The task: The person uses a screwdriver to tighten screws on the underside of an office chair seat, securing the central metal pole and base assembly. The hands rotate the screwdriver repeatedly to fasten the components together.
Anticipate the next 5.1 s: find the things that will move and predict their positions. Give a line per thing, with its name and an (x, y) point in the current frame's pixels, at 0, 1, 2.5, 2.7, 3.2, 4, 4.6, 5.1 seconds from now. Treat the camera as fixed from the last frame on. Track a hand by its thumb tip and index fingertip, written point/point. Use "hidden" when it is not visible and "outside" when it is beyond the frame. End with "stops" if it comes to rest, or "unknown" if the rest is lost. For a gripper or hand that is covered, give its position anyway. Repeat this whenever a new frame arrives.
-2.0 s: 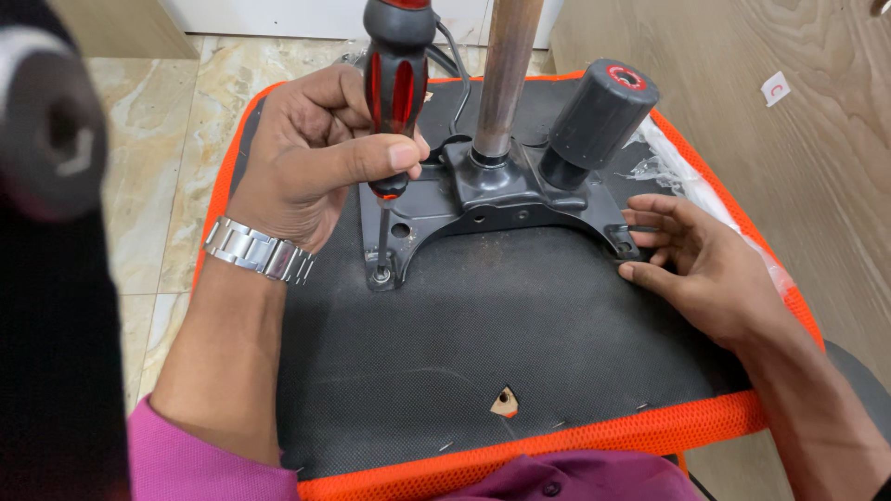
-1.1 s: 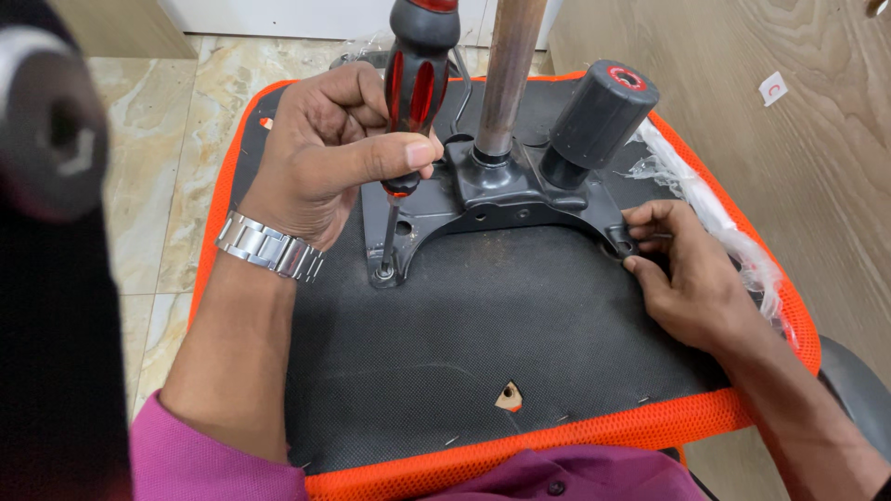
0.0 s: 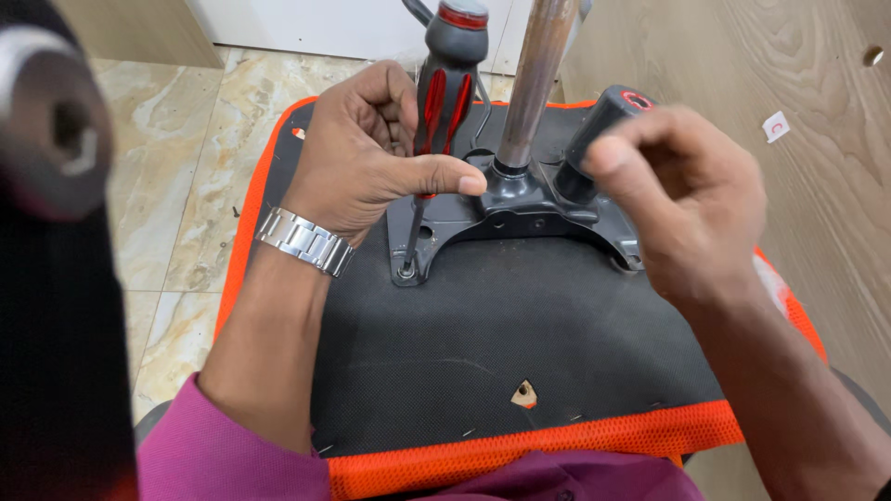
red and black screwdriver: (437, 132) (690, 207) (689, 230) (690, 231) (689, 234) (672, 247) (670, 247) (726, 220)
left hand: (474, 179)/(408, 130) (595, 225)/(607, 195) (626, 264)/(619, 258) (626, 264)/(621, 257) (627, 265)/(622, 256) (627, 255)/(624, 250) (625, 267)/(620, 256) (712, 206)/(697, 195)
right hand: (599, 151)/(607, 148) (675, 131)/(652, 155) (666, 247)/(659, 235) (665, 252)/(658, 233) (665, 251)/(659, 231) (648, 275)/(647, 230) (652, 275)/(643, 231) (711, 183)/(706, 177)

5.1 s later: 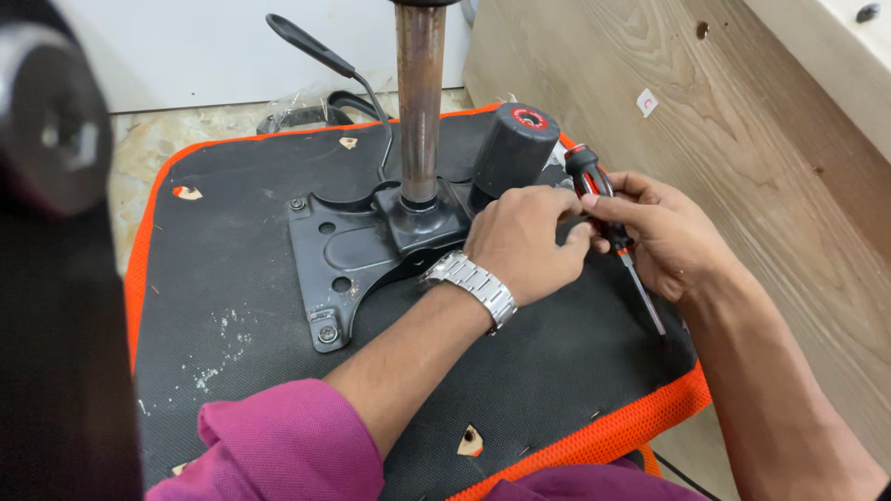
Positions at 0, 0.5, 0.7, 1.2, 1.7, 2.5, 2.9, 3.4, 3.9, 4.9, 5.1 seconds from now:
red and black screwdriver: (613, 230) (597, 199) (600, 196) (608, 205) (608, 203) (582, 203) (583, 199) (595, 175) (593, 169) (657, 163) (640, 166)
small dark screw: (866, 13) (866, 13) (866, 13) (866, 13) hidden hidden hidden hidden hidden (609, 212) (592, 214)
left hand: (587, 229)/(575, 218) (611, 190)/(581, 168) (608, 190)/(582, 162) (617, 200)/(594, 156) (616, 200)/(588, 147) (630, 192)/(609, 172) (626, 195)/(597, 188) (628, 173)/(619, 150) (628, 170)/(624, 146) (603, 225)/(602, 203) (589, 218)/(602, 203)
right hand: (590, 199)/(587, 191) (618, 141)/(598, 154) (647, 125)/(641, 133) (824, 20)/outside (833, 18)/(850, 9) (621, 186)/(608, 188) (624, 203)/(605, 194) (626, 218)/(610, 214) (574, 238)/(565, 224) (624, 202)/(623, 185) (604, 209)/(602, 190)

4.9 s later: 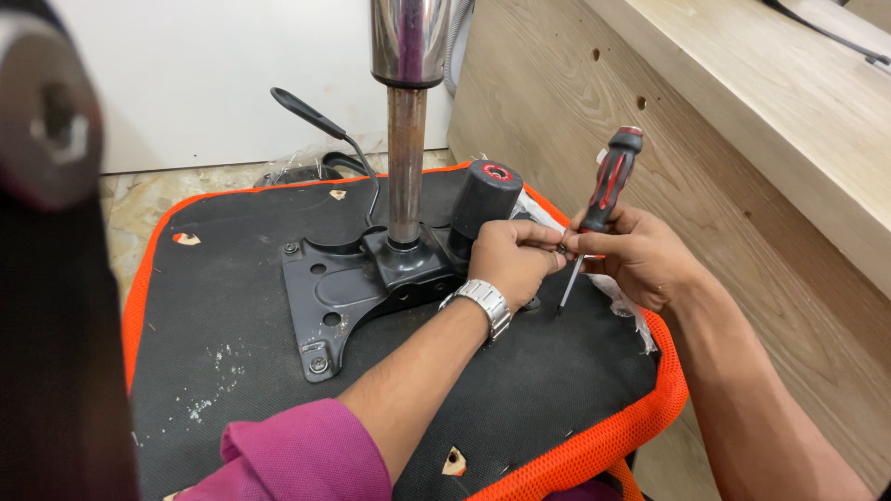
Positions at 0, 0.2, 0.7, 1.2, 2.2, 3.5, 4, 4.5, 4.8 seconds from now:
red and black screwdriver: (600, 206) (586, 209) (614, 177) (601, 178) (585, 185) (565, 182) (559, 187) (544, 192) (562, 189)
small dark screw: (561, 248) (546, 249) (541, 270) (530, 286) hidden hidden hidden hidden hidden
left hand: (560, 260)/(558, 241) (546, 254)/(557, 241) (528, 271)/(546, 251) (524, 287)/(537, 264) (526, 301)/(533, 276) (531, 293)/(538, 278) (533, 292)/(532, 280) (539, 298)/(526, 291) (534, 293)/(526, 287)
right hand: (576, 239)/(575, 226) (559, 246)/(557, 230) (580, 215)/(588, 188) (567, 217)/(579, 182) (555, 230)/(564, 179) (546, 229)/(553, 173) (557, 196)/(558, 156) (554, 206)/(546, 119) (561, 192)/(580, 93)

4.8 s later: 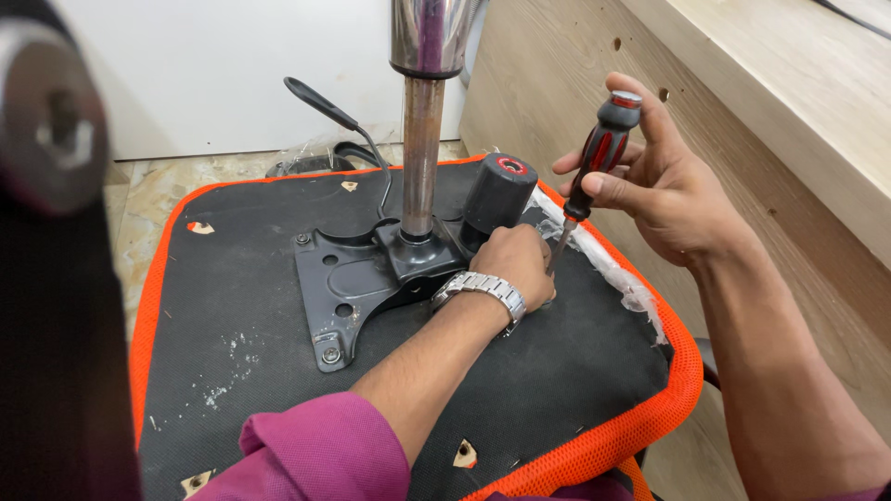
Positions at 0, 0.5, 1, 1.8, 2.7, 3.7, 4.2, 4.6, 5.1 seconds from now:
red and black screwdriver: (588, 181) (589, 185) (581, 182) (581, 177) (568, 180) (566, 179) (578, 183) stops
left hand: (552, 286)/(544, 280) (543, 287)/(556, 270) (554, 281)/(552, 277) (553, 278)/(551, 271) (553, 281)/(544, 272) (542, 278)/(542, 273) (551, 275)/(552, 266) (557, 262)/(559, 247) (555, 261)/(560, 249)
right hand: (587, 183)/(611, 80) (585, 195)/(616, 94) (572, 166)/(600, 87) (589, 131)/(599, 89) (562, 137)/(575, 95) (579, 147)/(580, 93) (576, 146)/(598, 104) (573, 161)/(606, 110) (600, 147)/(606, 101)

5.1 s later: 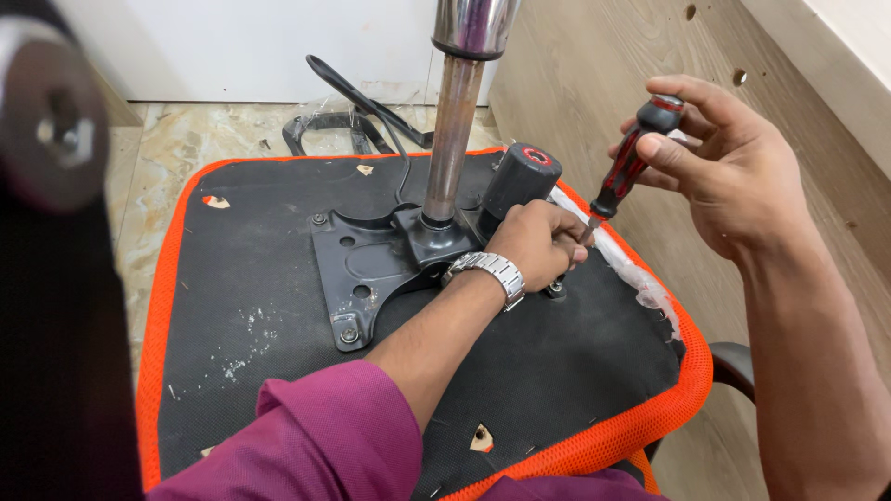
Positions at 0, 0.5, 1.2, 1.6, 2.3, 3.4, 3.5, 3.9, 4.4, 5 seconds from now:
left hand: (578, 253)/(584, 241) (601, 239)/(593, 218) (628, 211)/(607, 195) (656, 197)/(616, 185) (643, 212)/(612, 188) (624, 206)/(593, 205) (627, 204)/(604, 196) (632, 200)/(609, 193) (635, 207)/(625, 180) (625, 209)/(630, 181)
right hand: (641, 144)/(652, 93) (644, 126)/(663, 84) (630, 123)/(630, 74) (617, 134)/(645, 102) (609, 116)/(655, 104) (637, 135)/(635, 69) (632, 139)/(631, 83) (595, 136)/(644, 102) (619, 141)/(659, 110) (632, 156)/(640, 101)

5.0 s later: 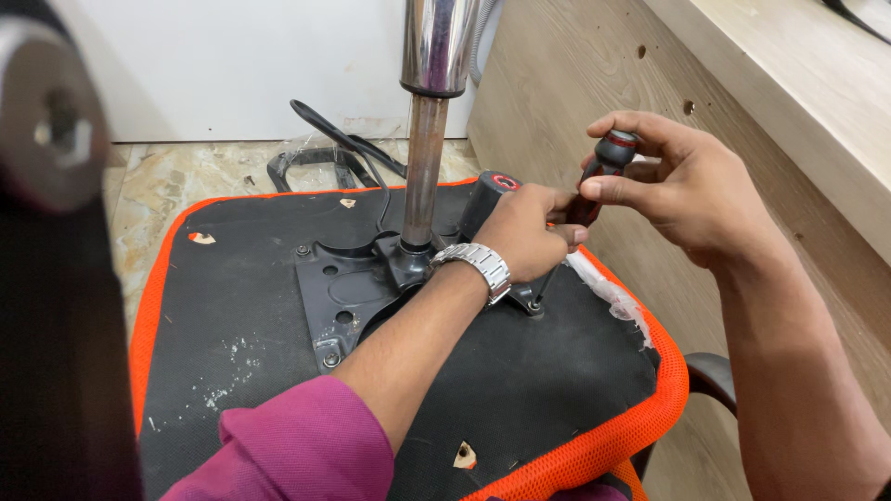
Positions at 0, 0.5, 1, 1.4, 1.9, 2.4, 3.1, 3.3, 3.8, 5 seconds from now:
left hand: (589, 234)/(593, 207) (598, 240)/(588, 211) (606, 231)/(592, 218) (599, 226)/(594, 220) (592, 230)/(584, 206) (603, 230)/(587, 213) (598, 241)/(588, 214) (598, 248)/(583, 219) (587, 242)/(584, 215) (533, 139)/(531, 122)
right hand: (588, 186)/(593, 136) (594, 180)/(591, 126) (557, 171)/(604, 171) (588, 183)/(587, 141) (572, 167)/(578, 135) (564, 169)/(611, 136) (577, 171)/(620, 154) (566, 163)/(617, 161) (571, 179)/(609, 151) (603, 149)/(609, 140)

